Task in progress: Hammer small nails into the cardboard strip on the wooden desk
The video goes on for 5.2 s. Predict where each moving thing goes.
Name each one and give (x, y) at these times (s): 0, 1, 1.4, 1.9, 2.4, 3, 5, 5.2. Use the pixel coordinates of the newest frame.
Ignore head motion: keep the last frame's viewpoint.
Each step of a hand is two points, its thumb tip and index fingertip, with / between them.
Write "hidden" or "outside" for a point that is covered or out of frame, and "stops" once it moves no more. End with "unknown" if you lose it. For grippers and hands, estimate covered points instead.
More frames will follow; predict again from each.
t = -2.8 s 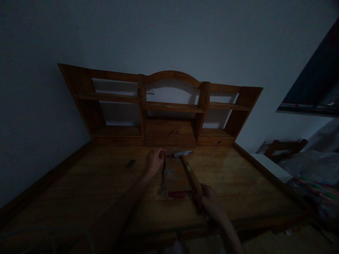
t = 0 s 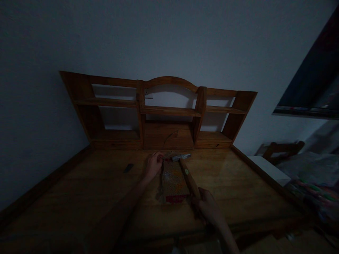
hammer with wooden handle: (188, 175) (188, 174) (190, 168) (189, 168) (188, 168) (199, 165) (206, 173) (206, 173)
left hand: (160, 160)/(164, 157) (166, 161)/(172, 158) (166, 158)/(169, 151) (169, 161)/(169, 160) stops
right hand: (193, 198)/(191, 196) (194, 199)/(191, 196) (194, 184)/(194, 189) (197, 188)/(199, 186) (197, 190)/(199, 188) (203, 188)/(202, 189) (207, 192)/(206, 195) (206, 192)/(205, 195)

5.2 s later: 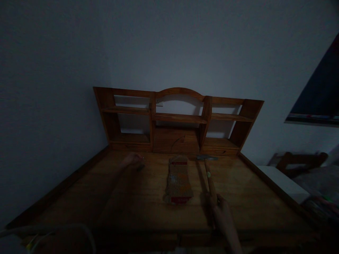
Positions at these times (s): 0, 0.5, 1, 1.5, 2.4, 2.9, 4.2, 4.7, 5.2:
hammer with wooden handle: (209, 178) (209, 178) (209, 178) (209, 178) (208, 179) (207, 171) (196, 174) stops
right hand: (209, 195)/(208, 199) (209, 195)/(208, 198) (209, 195)/(209, 199) (209, 195)/(208, 197) (208, 193)/(208, 200) (215, 191)/(214, 192) (206, 192)/(210, 192) (206, 193)/(209, 194) (207, 191)/(210, 191)

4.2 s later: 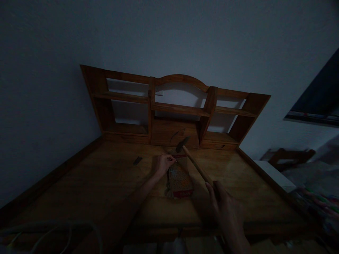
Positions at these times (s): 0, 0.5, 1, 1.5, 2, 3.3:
hammer with wooden handle: (198, 169) (196, 170) (197, 168) (204, 164) (200, 164) (198, 167)
right hand: (209, 188)/(212, 187) (209, 188)/(211, 189) (210, 186)/(212, 186) (217, 186)/(215, 185) (213, 185)/(215, 182) (212, 185)/(212, 181)

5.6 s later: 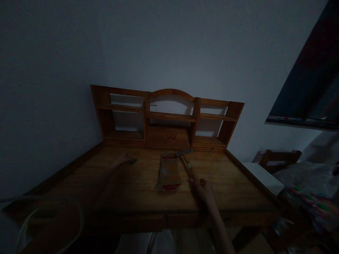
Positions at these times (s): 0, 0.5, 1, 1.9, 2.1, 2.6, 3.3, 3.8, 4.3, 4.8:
hammer with wooden handle: (188, 167) (189, 166) (188, 167) (186, 167) (187, 167) (187, 167) (192, 163) (188, 168) (192, 166) (195, 158)
right hand: (193, 179)/(196, 185) (193, 179)/(196, 185) (193, 179)/(196, 185) (191, 179)/(195, 185) (191, 179)/(195, 186) (191, 179)/(195, 186) (197, 175)/(199, 180) (199, 187)/(205, 184) (198, 183)/(207, 184) (199, 172)/(208, 175)

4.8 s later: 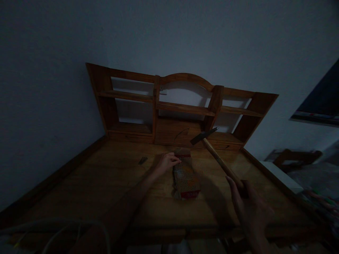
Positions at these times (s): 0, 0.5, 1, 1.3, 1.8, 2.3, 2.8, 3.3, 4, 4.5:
hammer with wooden handle: (220, 162) (213, 168) (204, 171) (204, 170) (204, 170) (202, 170) (201, 167) (203, 164) (202, 172) (217, 170)
left hand: (180, 162)/(181, 162) (181, 162)/(181, 162) (180, 162)/(180, 163) (180, 162)/(180, 162) (181, 163)/(180, 162) (180, 163)/(180, 163) (180, 163)/(180, 163) (180, 163)/(180, 163) (180, 163)/(179, 164) (181, 160)/(182, 155)
right hand: (229, 181)/(239, 186) (225, 186)/(235, 188) (220, 187)/(226, 187) (219, 186)/(225, 187) (219, 184)/(225, 187) (217, 183)/(224, 188) (215, 182)/(223, 187) (215, 181)/(223, 187) (216, 189)/(223, 191) (225, 194)/(224, 203)

